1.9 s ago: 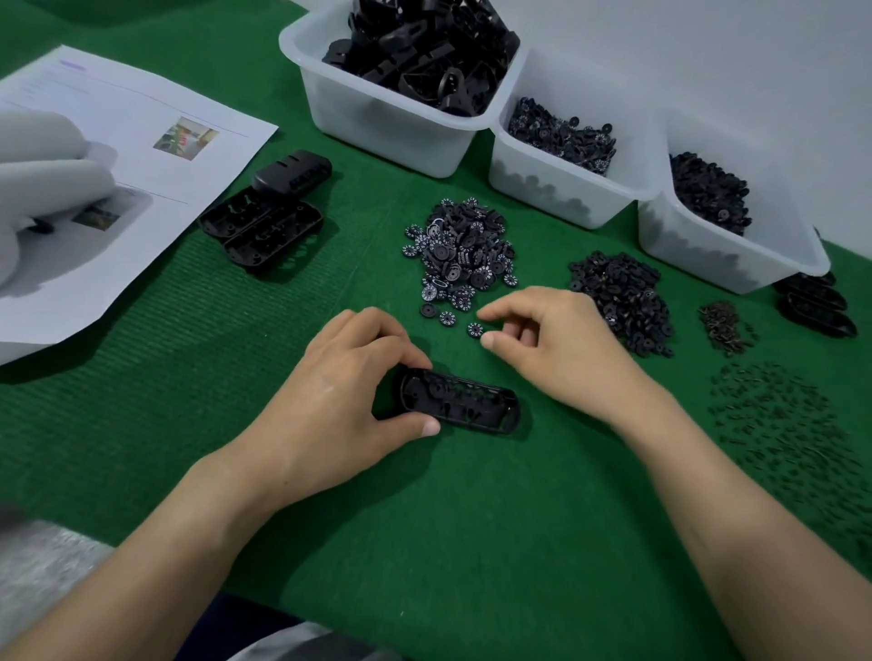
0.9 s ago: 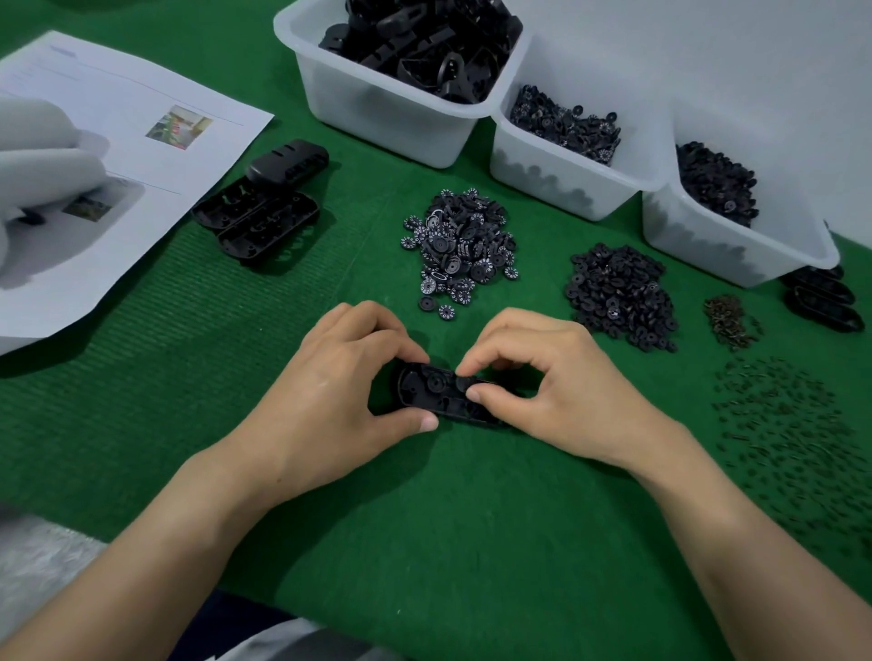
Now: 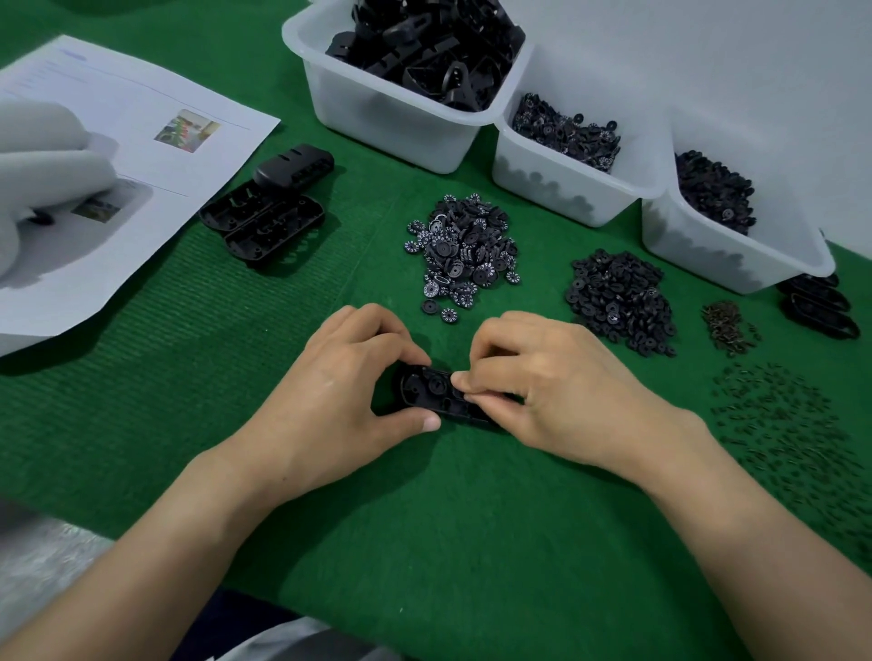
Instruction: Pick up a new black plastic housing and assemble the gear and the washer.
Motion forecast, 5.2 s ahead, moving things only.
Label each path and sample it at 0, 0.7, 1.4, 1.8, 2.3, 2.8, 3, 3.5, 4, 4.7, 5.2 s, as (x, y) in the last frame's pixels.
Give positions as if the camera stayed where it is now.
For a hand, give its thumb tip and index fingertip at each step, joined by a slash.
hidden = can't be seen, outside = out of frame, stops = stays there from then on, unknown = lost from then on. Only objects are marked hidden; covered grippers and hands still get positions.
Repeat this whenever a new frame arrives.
black plastic housing: (456, 397) (458, 399) (459, 397) (459, 397) (458, 397) (533, 418) (597, 425) (620, 430) (617, 456) (603, 451) (604, 454)
black gear with white markings: hidden (460, 392) (462, 391) (463, 390) (460, 390) (535, 411) (600, 419) (620, 423) (619, 448) hidden hidden
black gear with white markings: (450, 315) (450, 315) (467, 335) (490, 392) (482, 394) (558, 418) (622, 425) (643, 429) (641, 457) hidden hidden
small black washer: hidden hidden hidden hidden hidden hidden hidden hidden (614, 406) (592, 435) (591, 439)
left hand: (445, 425)/(432, 371) (446, 426)/(432, 368) (444, 426)/(435, 365) (448, 424)/(435, 368) (445, 424)/(433, 369) (525, 437)/(512, 377) (593, 441)/(579, 382) (618, 466)/(586, 404) (611, 485)/(587, 427) (594, 484)/(575, 422) (598, 487)/(575, 425)
right hand: (465, 400)/(459, 393) (462, 318)/(454, 312) (462, 342)/(464, 333) (489, 400)/(483, 390) (508, 379)/(487, 380) (599, 401)/(587, 389) (661, 365)/(655, 350) (619, 360)/(618, 343) (628, 411)/(629, 408) (585, 444)/(583, 433) (579, 447)/(578, 442)

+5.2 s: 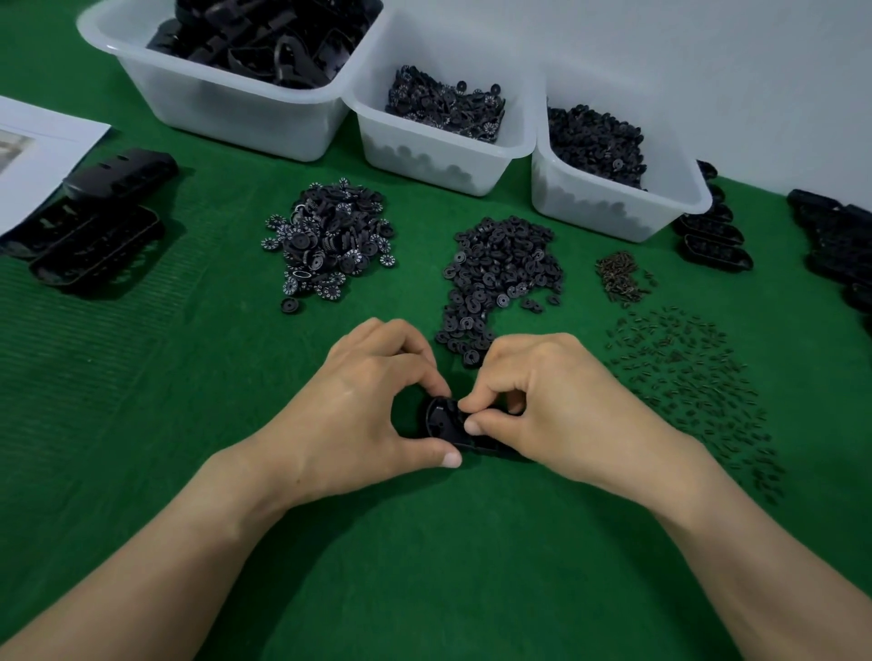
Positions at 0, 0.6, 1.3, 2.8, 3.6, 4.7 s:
black plastic housing: (477, 429) (483, 428) (479, 426) (484, 428) (481, 428) (703, 561)
small black washer: hidden (487, 368) (484, 418) (484, 420) (485, 421) hidden
small black washer: hidden hidden (488, 365) (498, 378) (507, 424) hidden
left hand: (468, 465)/(451, 404) (464, 461)/(452, 402) (465, 457)/(453, 402) (463, 456)/(452, 400) (467, 457)/(453, 401) (701, 598)/(667, 508)
right hand: (454, 426)/(453, 422) (483, 380)/(476, 365) (485, 423)/(468, 408) (493, 385)/(499, 382) (506, 434)/(503, 426) (720, 505)/(722, 500)

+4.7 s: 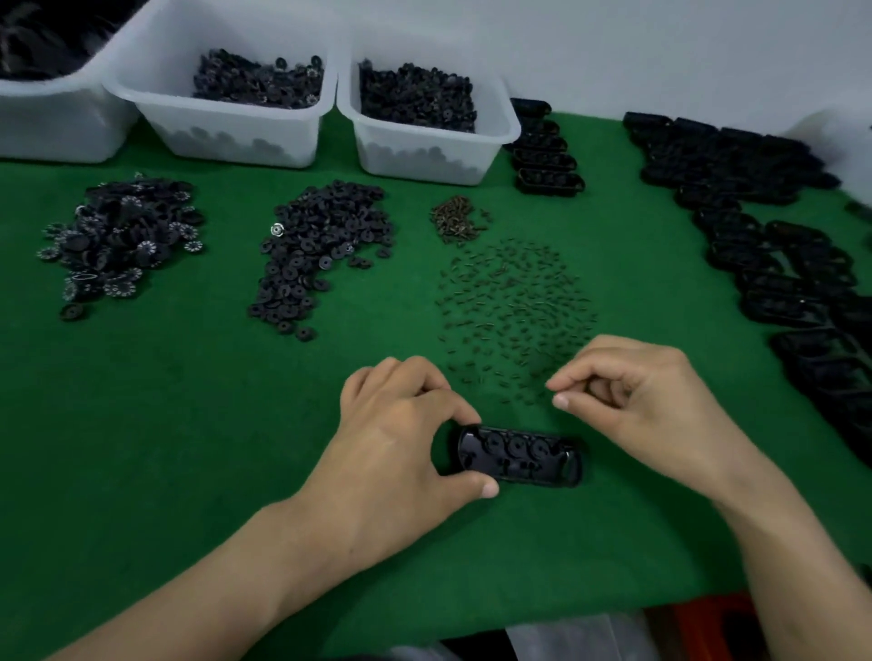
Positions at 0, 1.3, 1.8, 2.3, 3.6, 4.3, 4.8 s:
tiny metal spring: (550, 394) (500, 448) hidden hidden hidden hidden hidden
tiny metal spring: hidden hidden (505, 405) (522, 447) hidden hidden hidden
left hand: (512, 489)/(489, 419) (518, 500)/(487, 439) (517, 498)/(484, 437) (518, 496)/(486, 439) (518, 496)/(485, 439) (532, 502)/(485, 439) (518, 482)/(483, 428)
right hand: (550, 405)/(545, 399) (503, 448)/(503, 451) (505, 403)/(500, 402) (522, 450)/(520, 448) (545, 449)/(542, 447) (560, 442)/(557, 428) (547, 475)/(553, 454)

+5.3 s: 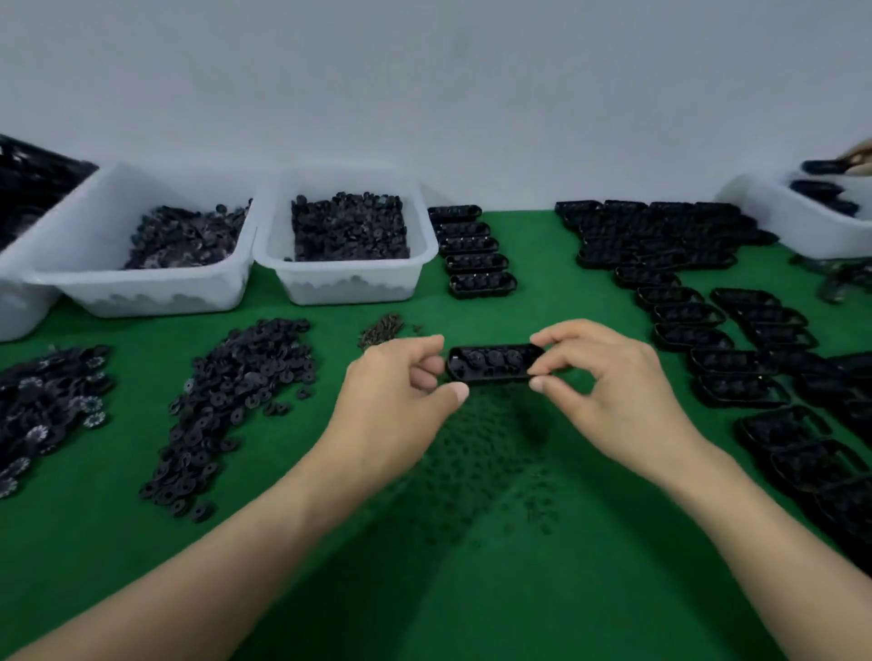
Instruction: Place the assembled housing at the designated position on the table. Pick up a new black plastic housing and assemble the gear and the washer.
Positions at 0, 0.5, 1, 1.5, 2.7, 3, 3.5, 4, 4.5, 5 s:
black plastic housing: (496, 364) (491, 302) stops
black gear with white markings: hidden hidden hidden hidden hidden (3, 511) (23, 526) (23, 526) outside outside
left hand: (464, 382)/(449, 329) (451, 313)/(450, 285) (451, 303)/(452, 279) (2, 568)/(6, 563) outside outside outside outside outside outside
right hand: (534, 386)/(532, 383) (519, 312)/(516, 311) (504, 310)/(505, 302) (93, 529)/(109, 523) (3, 479)/(9, 467) (10, 526)/outside (17, 543)/(6, 535) (30, 538)/(4, 527) outside outside

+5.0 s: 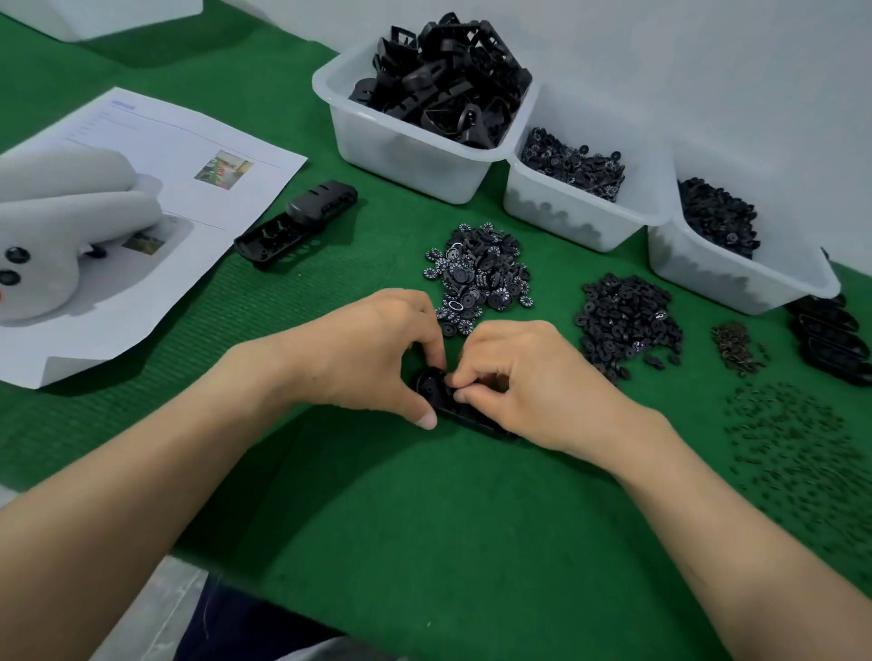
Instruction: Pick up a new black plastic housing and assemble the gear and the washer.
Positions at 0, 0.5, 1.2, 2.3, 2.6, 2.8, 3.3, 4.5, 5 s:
black plastic housing: (463, 406) (471, 396) (469, 398) (469, 399) (468, 399) (468, 399) (469, 399) (505, 422) (629, 467)
black gear with white markings: (448, 387) (453, 384) (451, 387) (450, 386) (450, 387) (449, 387) (450, 386) (479, 403) (586, 445)
black gear with white markings: hidden (486, 348) (484, 359) (470, 394) (470, 394) (469, 394) (470, 394) (499, 411) (608, 455)
black gear with white markings: hidden (463, 326) (463, 326) (463, 326) (463, 326) (456, 329) (478, 352) (526, 422) (648, 468)
left hand: (444, 425)/(448, 372) (446, 424)/(452, 365) (445, 423)/(448, 372) (447, 422)/(445, 373) (447, 422)/(446, 372) (447, 422)/(446, 371) (448, 424)/(447, 374) (473, 441)/(476, 389) (588, 486)/(583, 432)
right hand: (454, 394)/(449, 393) (484, 351)/(485, 348) (487, 367)/(481, 362) (479, 335)/(476, 332) (468, 339)/(475, 338) (448, 337)/(455, 327) (474, 364)/(474, 349) (611, 366)/(597, 351) (608, 424)/(608, 415)

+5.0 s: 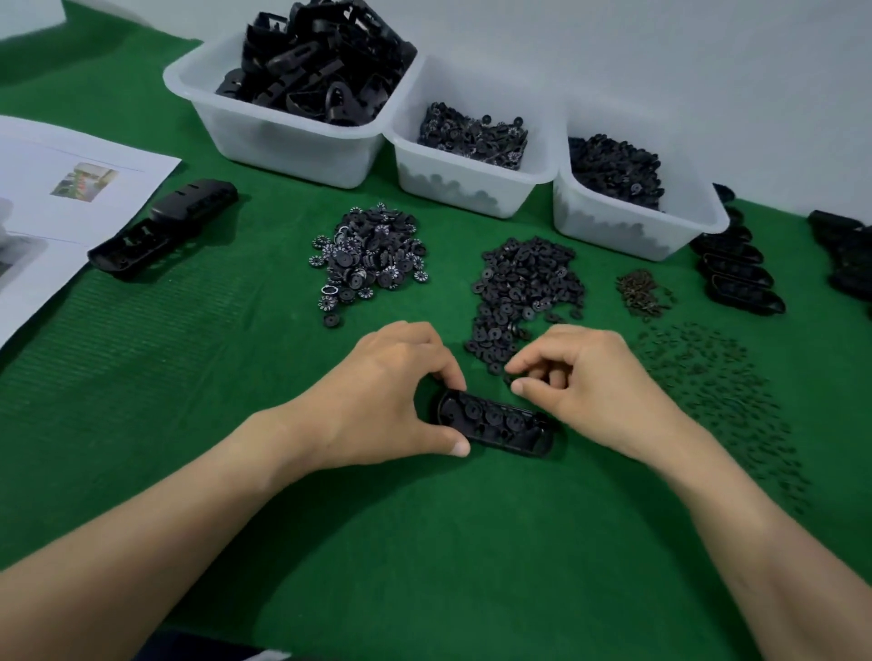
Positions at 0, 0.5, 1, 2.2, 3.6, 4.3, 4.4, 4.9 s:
small black washer: (512, 379) (519, 388) (474, 413) stops
small black washer: hidden hidden hidden (505, 387) (492, 420) stops
small black washer: hidden hidden hidden hidden hidden (494, 379) (501, 377) (514, 421)
right hand: (508, 387)/(504, 378) (511, 400)/(508, 389) (474, 423)/(466, 413) (508, 394)/(505, 377) (495, 367)/(489, 349) (492, 387)/(483, 378) (500, 385)/(495, 379) (514, 429)/(506, 419)

